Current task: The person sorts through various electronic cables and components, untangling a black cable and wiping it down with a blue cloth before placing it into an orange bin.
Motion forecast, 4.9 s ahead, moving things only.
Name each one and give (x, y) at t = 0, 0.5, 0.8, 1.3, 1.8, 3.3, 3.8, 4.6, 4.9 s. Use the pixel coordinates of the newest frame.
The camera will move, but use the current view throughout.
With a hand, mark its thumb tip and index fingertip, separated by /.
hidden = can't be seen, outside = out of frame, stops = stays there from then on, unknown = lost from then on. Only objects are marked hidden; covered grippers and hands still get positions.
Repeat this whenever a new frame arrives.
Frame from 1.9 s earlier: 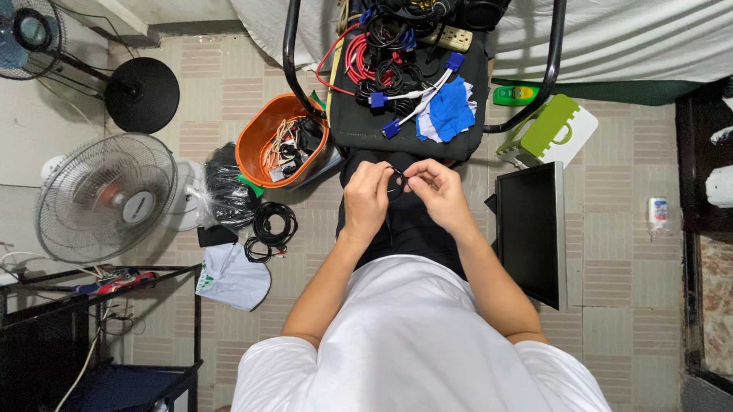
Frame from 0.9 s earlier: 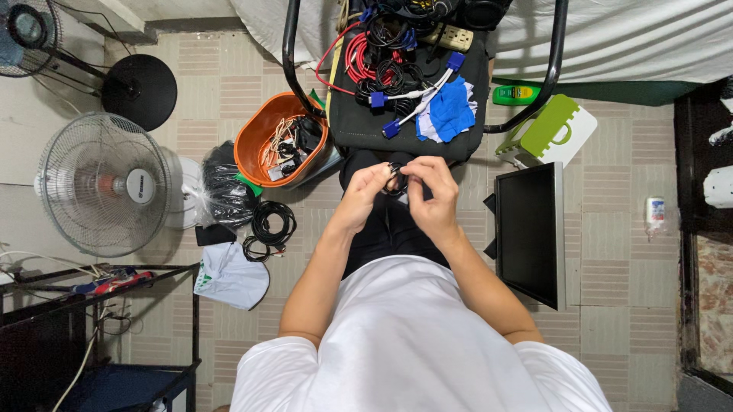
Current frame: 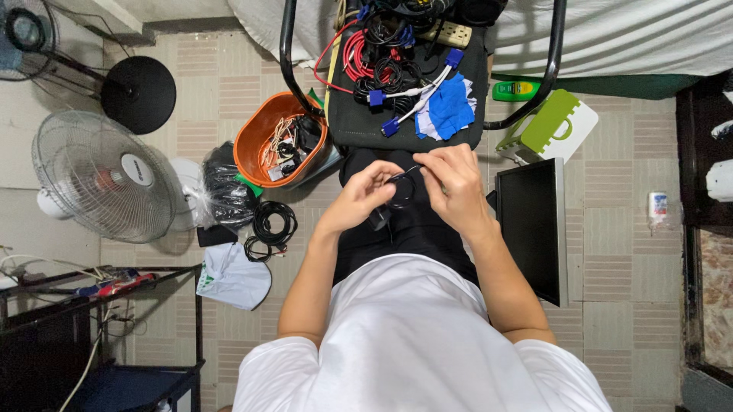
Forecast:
thin black coiled cable with plug adapter: (395, 191) (401, 181) (402, 177) (402, 178) (396, 186) (404, 183) (404, 180) (416, 142) (391, 82)
left hand: (394, 189)/(401, 174) (396, 181)/(397, 167) (394, 175)/(394, 162) (394, 176)/(399, 158) (390, 167)/(391, 172) (396, 168)/(402, 171) (400, 164)/(404, 156) (391, 170)/(385, 158) (393, 180)/(392, 172)
right hand: (426, 170)/(420, 160) (416, 173)/(409, 164) (411, 179)/(412, 159) (403, 180)/(411, 162) (403, 184)/(404, 174) (410, 178)/(409, 168) (410, 174)/(411, 157) (425, 125)/(426, 118) (413, 63)/(416, 58)

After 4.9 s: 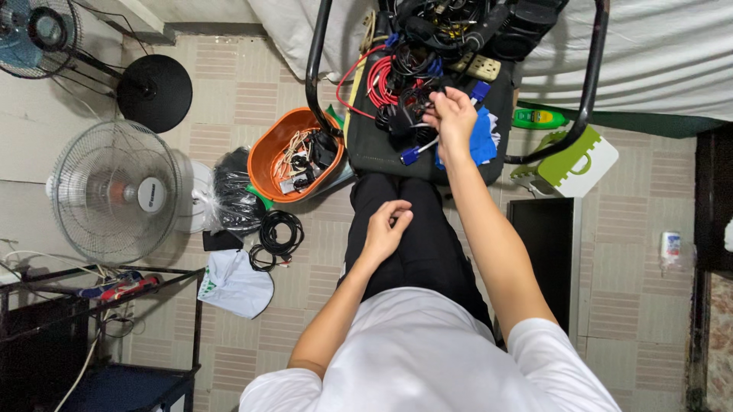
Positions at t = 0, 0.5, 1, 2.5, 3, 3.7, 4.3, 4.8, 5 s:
grey charger with bundled black cord: (294, 183) (294, 183) (294, 183) (278, 150) (273, 170) (292, 197) (385, 228) (404, 241) (407, 242)
left hand: (410, 214)/(409, 205) (410, 209)/(409, 202) (393, 207)/(391, 201) (269, 136)/(266, 136) (244, 165)/(256, 162) (243, 185)/(256, 180) (315, 194)/(330, 190) (387, 230)/(370, 195) (397, 247)/(382, 200)
right hand: (438, 95)/(441, 90) (442, 105)/(451, 92) (443, 147)/(457, 133) (436, 149)/(445, 141) (440, 149)/(446, 135) (451, 162)/(458, 144) (396, 246)/(396, 223) (408, 259)/(408, 235) (410, 260)/(415, 235)

